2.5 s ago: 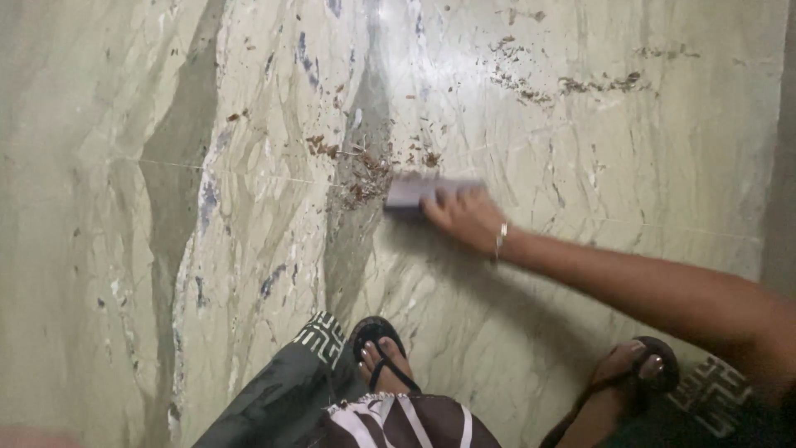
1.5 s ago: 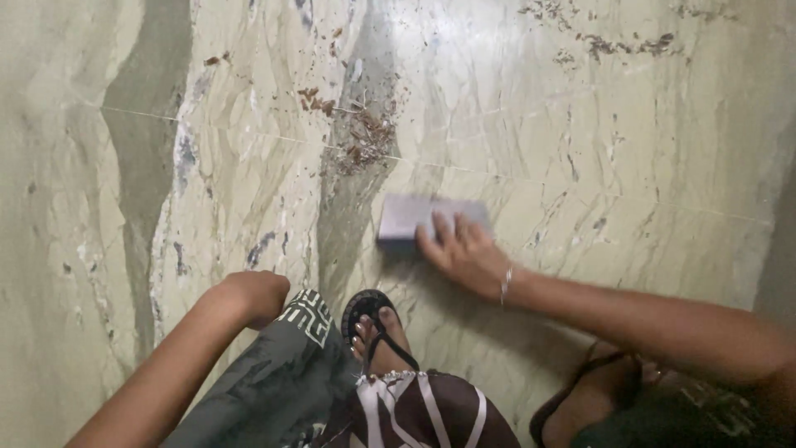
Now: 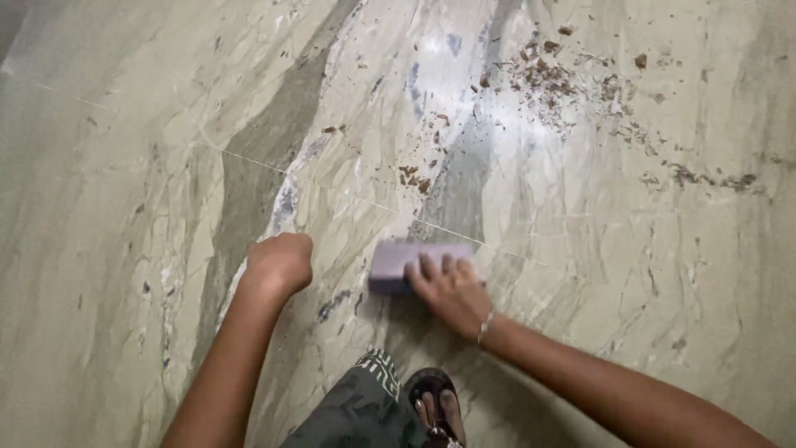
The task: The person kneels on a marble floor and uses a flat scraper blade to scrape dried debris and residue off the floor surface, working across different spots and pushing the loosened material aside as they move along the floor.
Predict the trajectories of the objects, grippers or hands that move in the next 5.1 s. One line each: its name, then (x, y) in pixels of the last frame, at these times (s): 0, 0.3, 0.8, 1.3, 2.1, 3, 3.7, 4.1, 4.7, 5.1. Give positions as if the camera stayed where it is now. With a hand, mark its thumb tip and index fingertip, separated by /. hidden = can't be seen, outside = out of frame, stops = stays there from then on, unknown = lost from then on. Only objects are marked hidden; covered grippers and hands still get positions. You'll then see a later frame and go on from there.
metal scraper with black handle: (415, 268) (546, 81) (427, 253) (535, 78) (456, 70) (394, 35) outside (335, 295) (381, 213) (417, 84)
left hand: (291, 265)/(298, 260) (276, 326)/(249, 272) (350, 315)/(297, 265) (306, 319)/(263, 275) (194, 437)/(194, 390) (173, 376)/(164, 341) (169, 358)/(166, 316) (165, 335)/(164, 307) (232, 193)/(257, 145) (120, 184)/(154, 133)
right hand: (446, 268)/(419, 247) (555, 124)/(553, 108) (452, 269)/(432, 241) (540, 104)/(552, 102) (452, 100)/(461, 86) (399, 76)/(405, 71) (451, 21)/(463, 2) (353, 306)/(327, 280) (420, 212)/(396, 184) (433, 118)/(418, 91)

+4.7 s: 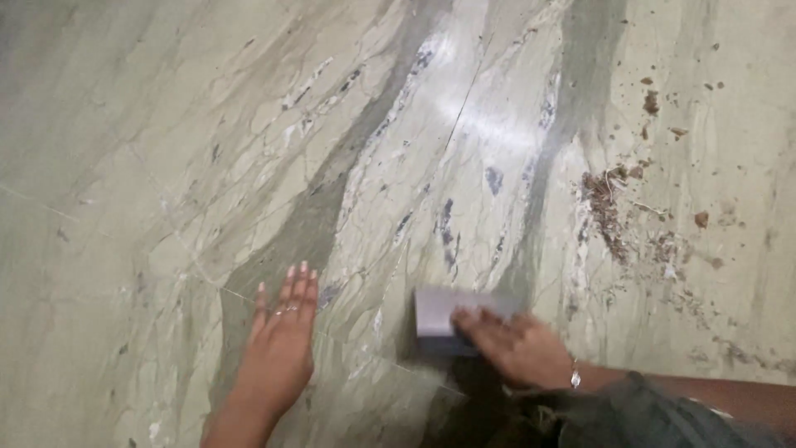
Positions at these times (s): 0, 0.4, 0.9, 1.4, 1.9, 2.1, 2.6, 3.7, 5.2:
metal scraper with black handle: (460, 321) (463, 170) (367, 195) (330, 366) (359, 331) (283, 438) (406, 252) (307, 351) (491, 116)
left hand: (289, 337)/(307, 276) (167, 370)/(194, 297) (60, 418)/(34, 358) (83, 331)/(87, 300) (181, 343)/(188, 329) (183, 380)/(187, 361) (235, 439)/(145, 393) outside (248, 75)/(254, 17)
right hand: (502, 309)/(473, 288) (486, 201)/(465, 178) (386, 206)/(373, 196) (363, 358)/(332, 350) (401, 342)/(382, 331) (305, 438)/(281, 418) (414, 291)/(398, 267) (344, 360)/(325, 339) (511, 133)/(477, 115)

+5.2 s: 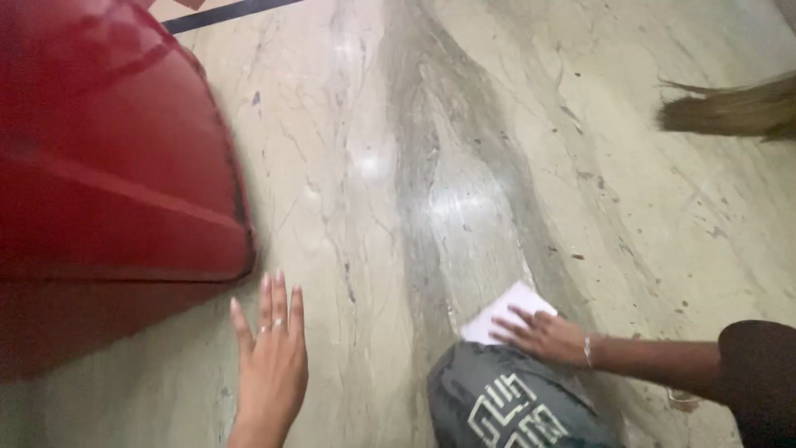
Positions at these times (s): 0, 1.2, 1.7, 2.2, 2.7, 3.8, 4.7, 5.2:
metal scraper with black handle: (507, 316) outside (676, 289) (613, 332) (697, 269) (712, 249) (762, 349) (736, 406)
left hand: (282, 354)/(286, 295) (526, 220)/(556, 203) (538, 222)/(571, 204) (551, 219)/(581, 202) (590, 245)/(596, 240) (589, 218)/(604, 208) (672, 338)/(703, 318) (642, 287)/(661, 264)
right hand: (530, 331)/(494, 318) (597, 417)/(616, 408) (704, 307)/(671, 282) (618, 338)/(601, 311) (737, 286)/(715, 264) (725, 263)/(734, 251) (782, 370)/(784, 348) (749, 440)/(746, 415)

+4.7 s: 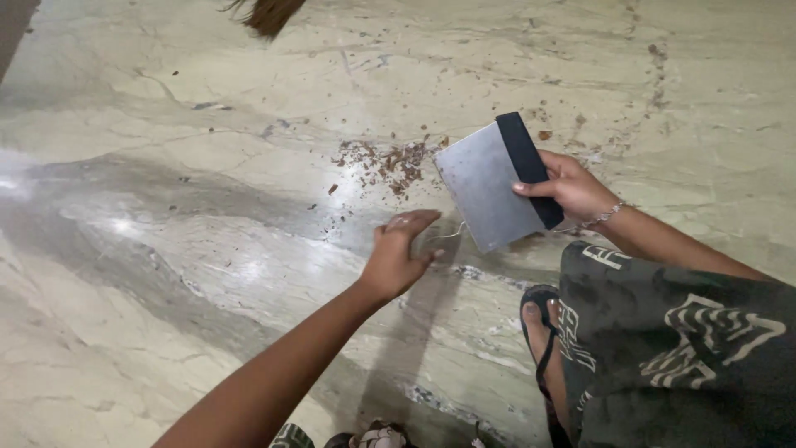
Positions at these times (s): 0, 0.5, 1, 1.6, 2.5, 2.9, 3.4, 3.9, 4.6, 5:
metal scraper with black handle: (498, 183) (523, 244) (437, 215) (506, 214) (652, 229) (623, 222) (567, 171) (533, 169) (547, 194) (533, 176)
left hand: (435, 256)/(437, 217) (394, 229)/(383, 199) (385, 203)/(363, 186) (443, 213)/(419, 175) (503, 232)/(481, 195) (496, 224)/(479, 185) (491, 226)/(473, 183) (482, 214)/(471, 158) (477, 218)/(468, 164) (475, 219)/(467, 164)
right hand: (517, 188)/(508, 165) (549, 261)/(533, 244) (466, 232)/(437, 224) (539, 238)/(511, 224) (662, 251)/(650, 238) (639, 242)/(618, 224) (584, 198)/(560, 164) (561, 180)/(537, 162) (558, 211)/(532, 190) (542, 196)/(520, 175)

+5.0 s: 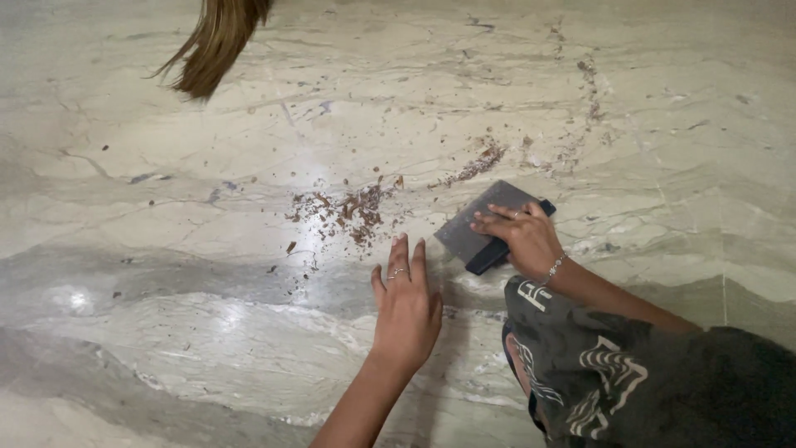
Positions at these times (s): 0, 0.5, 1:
metal scraper with black handle: (490, 227) (490, 224) (470, 202)
right hand: (504, 245)/(477, 229) (499, 235)/(473, 221) (487, 219)/(456, 201)

